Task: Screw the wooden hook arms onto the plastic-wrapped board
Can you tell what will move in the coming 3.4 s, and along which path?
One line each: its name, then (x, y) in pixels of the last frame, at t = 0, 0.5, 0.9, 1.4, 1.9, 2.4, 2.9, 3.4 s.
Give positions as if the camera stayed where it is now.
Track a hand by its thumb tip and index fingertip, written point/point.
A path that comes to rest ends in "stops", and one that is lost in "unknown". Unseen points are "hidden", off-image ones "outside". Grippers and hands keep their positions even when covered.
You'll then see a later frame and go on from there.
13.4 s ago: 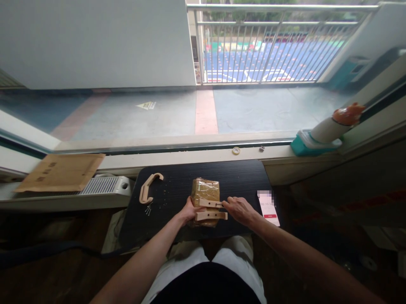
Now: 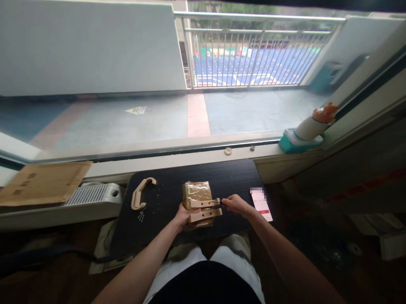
screwdriver: (224, 203) (223, 200) (226, 198) (229, 199) (227, 214) (223, 214) stops
right hand: (223, 202)/(225, 208) (220, 203)/(220, 197) (222, 203)/(219, 203) (229, 204)/(228, 200) (229, 217)/(227, 219) (226, 216)/(225, 219) (223, 216)/(220, 217) (225, 214)/(223, 211)

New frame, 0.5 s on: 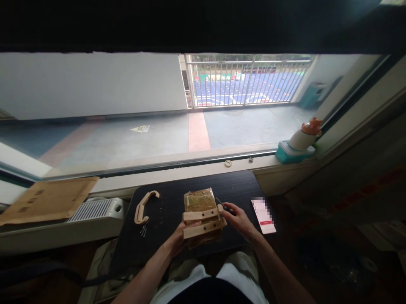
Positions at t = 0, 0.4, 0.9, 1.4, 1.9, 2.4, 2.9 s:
screwdriver: (225, 208) (228, 206) (231, 208) (230, 223) (226, 224) stops
right hand: (223, 210)/(222, 205) (224, 210)/(221, 211) (232, 212)/(230, 209) (232, 226)/(231, 229) (229, 225)/(228, 229) (226, 226)/(224, 227) (228, 224)/(226, 221)

